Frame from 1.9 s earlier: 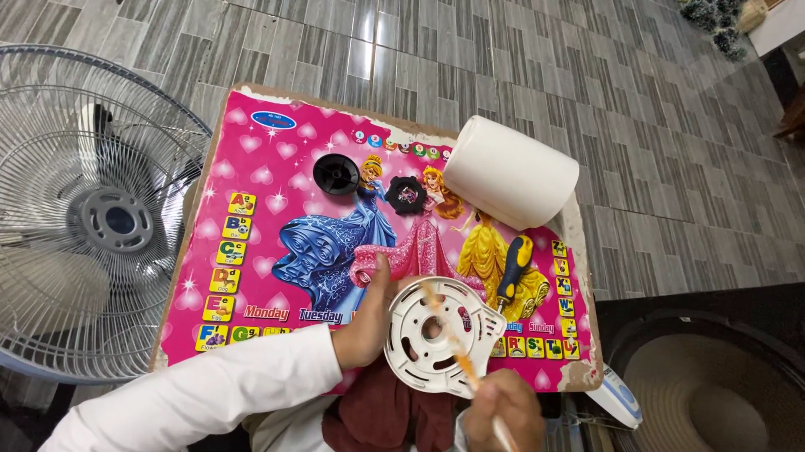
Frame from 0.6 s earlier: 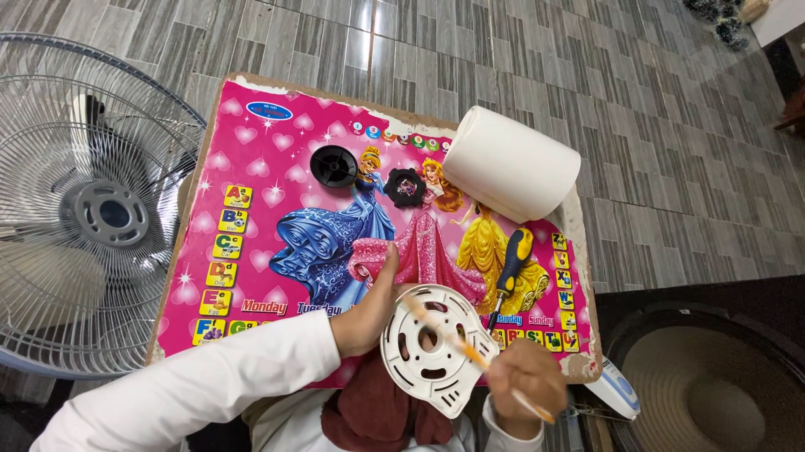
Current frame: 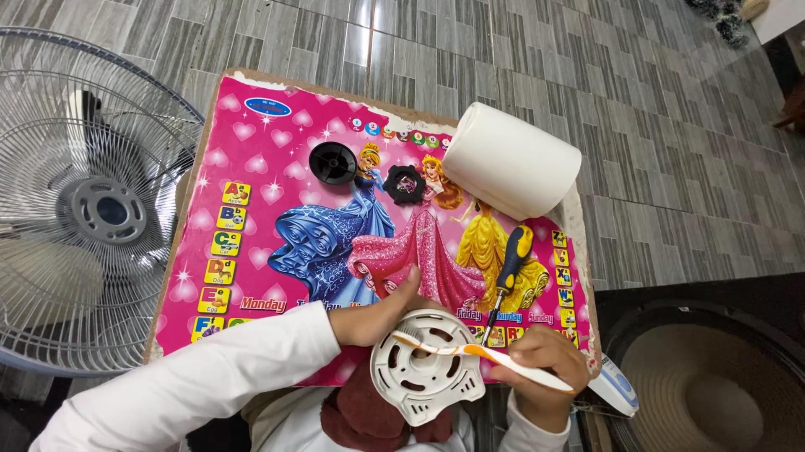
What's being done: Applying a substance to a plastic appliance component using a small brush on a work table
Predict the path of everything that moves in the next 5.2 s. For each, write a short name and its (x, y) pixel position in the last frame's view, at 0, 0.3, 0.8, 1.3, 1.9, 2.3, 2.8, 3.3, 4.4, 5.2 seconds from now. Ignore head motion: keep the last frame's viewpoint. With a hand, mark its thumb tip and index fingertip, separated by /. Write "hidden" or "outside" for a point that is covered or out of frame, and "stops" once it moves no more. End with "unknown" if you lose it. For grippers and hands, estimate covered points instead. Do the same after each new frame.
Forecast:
white round slotted plastic motor cover: (425, 364) (423, 363) (422, 361) (425, 357) (427, 356) (435, 339) (436, 309) (436, 314) (432, 300) (438, 309)
white and orange toothbrush: (483, 354) (483, 343) (486, 340) (499, 332) (511, 332) (518, 323) (495, 323) (505, 305) (541, 304) (489, 228)
left hand: (416, 268)/(460, 335) (416, 268)/(461, 334) (413, 270)/(457, 326) (415, 267)/(460, 325) (414, 268)/(461, 320) (413, 267)/(471, 306) (401, 252)/(448, 264) (391, 257)/(443, 270) (394, 261)/(429, 255) (412, 265)/(450, 250)
right hand: (483, 370)/(518, 361) (496, 356)/(516, 345) (494, 355)/(515, 342) (503, 343)/(528, 341) (526, 343)/(541, 338) (532, 332)/(550, 337) (511, 334)/(525, 333) (518, 312)/(532, 313) (577, 312)/(564, 307) (509, 210)/(520, 200)

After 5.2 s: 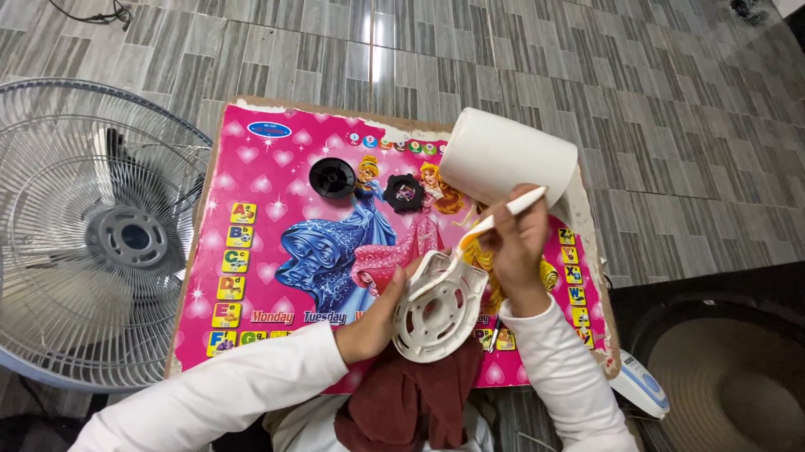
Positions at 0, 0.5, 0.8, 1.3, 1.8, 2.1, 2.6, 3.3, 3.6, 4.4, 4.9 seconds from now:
white round slotted plastic motor cover: (436, 309) (433, 310) (433, 318) (431, 325) (433, 329) (433, 328) (433, 325) (434, 320) (432, 313) (432, 327) (429, 315)
white and orange toothbrush: (484, 226) (489, 232) (498, 224) (494, 230) (506, 223) (495, 233) (507, 224) (497, 234) (462, 259) (453, 273) (449, 272)
left hand: (408, 267)/(447, 251) (395, 269)/(447, 255) (389, 264)/(451, 270) (392, 264)/(450, 277) (401, 270)/(457, 278) (402, 274)/(454, 275) (394, 267)/(454, 271) (389, 267)/(449, 261) (384, 267)/(441, 253) (392, 274)/(451, 277) (396, 267)/(453, 261)
right hand: (502, 207)/(514, 197) (502, 217)/(522, 205) (519, 201)/(539, 196) (507, 207)/(527, 197) (527, 203)/(546, 192) (513, 206)/(533, 197) (534, 203)/(550, 195) (512, 215)/(534, 205) (475, 250)/(506, 226) (462, 263)/(489, 237) (455, 258)/(483, 233)

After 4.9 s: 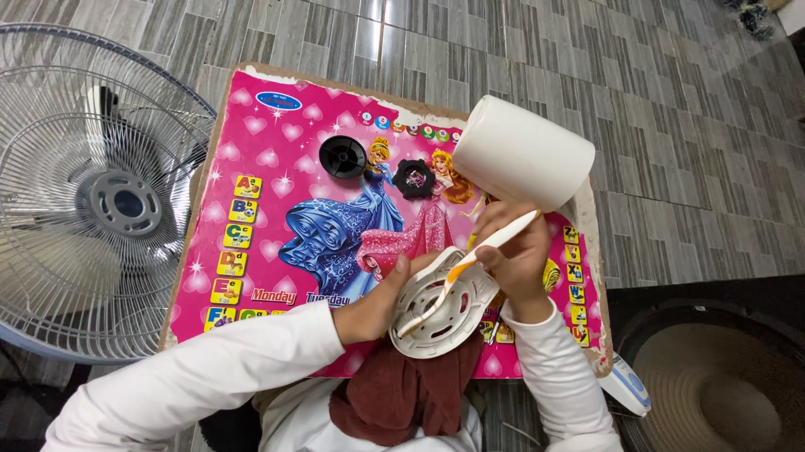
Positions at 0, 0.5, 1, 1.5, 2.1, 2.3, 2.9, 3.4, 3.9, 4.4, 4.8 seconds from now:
white round slotted plastic motor cover: (440, 305) (438, 293) (432, 281) (429, 285) (427, 289) (426, 288) (424, 288) (418, 292) (411, 311) stops
white and orange toothbrush: (464, 264) (504, 235) (514, 219) (506, 242) (496, 242) (478, 240) (487, 247) (489, 291) (493, 321) (487, 320) (491, 301)
left hand: (412, 255)/(466, 253) (410, 262)/(455, 243) (414, 259)/(431, 216) (411, 235)/(430, 220) (407, 231)/(441, 229) (403, 230)/(442, 247) (405, 232)/(437, 238) (400, 223)/(426, 235) (425, 227)/(443, 264) (424, 228)/(446, 267) (427, 228)/(446, 270)
right hand: (472, 250)/(501, 226) (530, 221)/(553, 208) (556, 203)/(522, 196) (487, 226)/(475, 249) (450, 238)/(462, 247) (452, 231)/(445, 233) (436, 234)/(421, 234) (417, 269)/(424, 257) (418, 269)/(444, 282) stops

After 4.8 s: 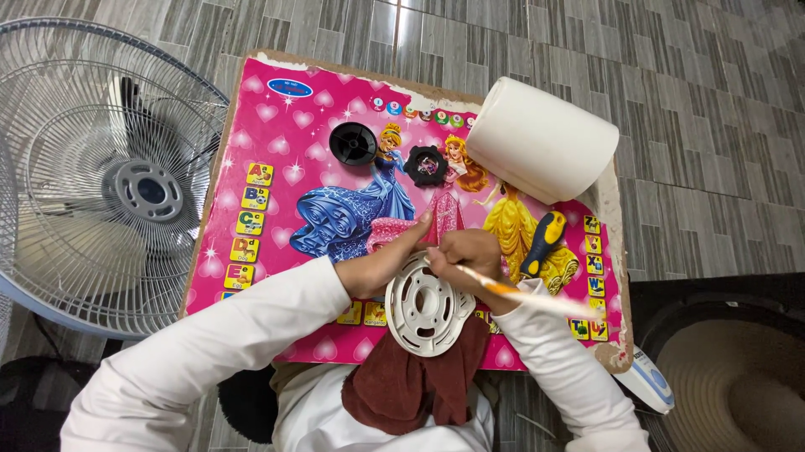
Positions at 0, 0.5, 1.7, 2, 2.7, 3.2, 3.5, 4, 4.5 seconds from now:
white round slotted plastic motor cover: (426, 303) (430, 300) (443, 278) (438, 261) (434, 274) (433, 273) stops
white and orange toothbrush: (506, 291) (523, 266) (511, 283) (516, 290) (481, 309) (478, 315) (456, 325) stops
left hand: (440, 217)/(460, 259) (442, 210)/(458, 246) (415, 247)/(441, 220) (410, 243)/(442, 212) (416, 218)/(458, 214) (408, 223)/(452, 219) (403, 218)/(454, 222) (408, 223)/(461, 233) (402, 226)/(454, 234)
right hand: (427, 252)/(454, 269) (442, 247)/(460, 262) (439, 240)/(461, 261) (449, 246)/(462, 257) (436, 244)/(446, 247) (431, 254)/(440, 261) (423, 261)/(433, 266) stops

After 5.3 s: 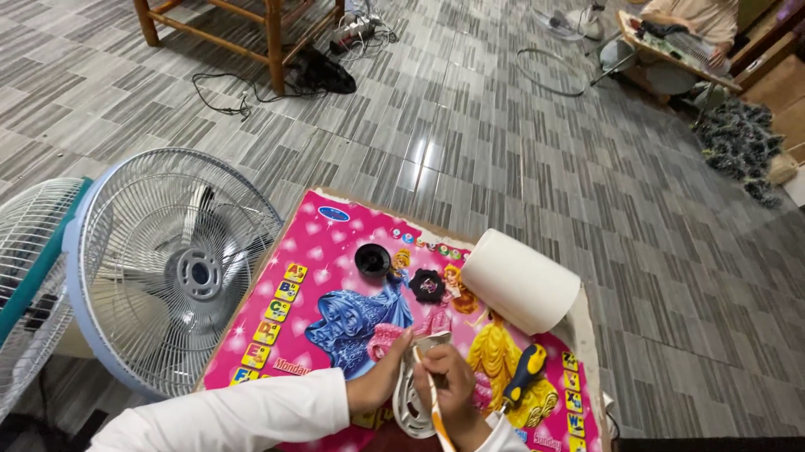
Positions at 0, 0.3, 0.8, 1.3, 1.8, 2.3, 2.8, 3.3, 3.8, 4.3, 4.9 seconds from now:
white round slotted plastic motor cover: (413, 389) (416, 387) (447, 340) (446, 341) (453, 337) (451, 356) (436, 362) (435, 360) (435, 362) (435, 362) (423, 388)
white and orange toothbrush: (435, 408) (439, 408) (450, 420) (464, 406) (465, 412) (453, 418) (456, 405) (448, 404) (450, 405) (452, 408) (457, 408)
left hand: (414, 331)/(441, 361) (410, 329)/(442, 357) (421, 330)/(446, 317) (412, 330)/(450, 315) (410, 325)/(450, 316) (416, 314)/(470, 325) (415, 304)/(470, 329) (419, 305)/(472, 330) (419, 308)/(468, 334) (422, 309)/(469, 330) (434, 305)/(462, 342)
right hand: (418, 367)/(429, 369) (425, 360)/(432, 370) (432, 360)/(436, 366) (454, 345)/(457, 352) (436, 348)/(441, 354) (436, 351)/(442, 356) (445, 341)/(449, 345) (439, 340)/(445, 345) (440, 341)/(446, 345) (438, 342)/(445, 346) (426, 348)/(438, 349)

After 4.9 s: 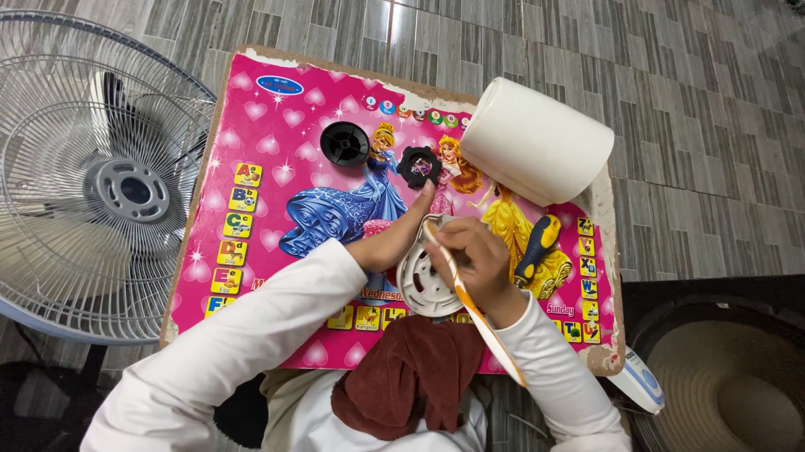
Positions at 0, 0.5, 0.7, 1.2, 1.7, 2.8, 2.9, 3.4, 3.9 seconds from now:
white round slotted plastic motor cover: (426, 276) (424, 279) (426, 279) (448, 244) (435, 284) (445, 294) (447, 296) (443, 290) (440, 287)
white and orange toothbrush: (468, 301) (539, 260) (534, 255) (540, 246) (514, 196) (468, 165) (462, 166) (483, 170) (487, 182)
left hand: (429, 187)/(464, 223) (454, 174)/(474, 238) (445, 183)/(467, 245) (452, 235)/(458, 226) (441, 262)/(444, 264) (456, 250)/(454, 249) (458, 249)/(456, 251) (455, 246)/(452, 246) (453, 243)/(458, 237)
right hand: (426, 242)/(440, 241) (478, 214)/(481, 229) (464, 219)/(470, 208) (477, 211)/(479, 194) (460, 237)/(478, 247) (454, 212)/(462, 224) (454, 216)/(457, 221) (453, 216)/(468, 225) (450, 220)/(472, 235)

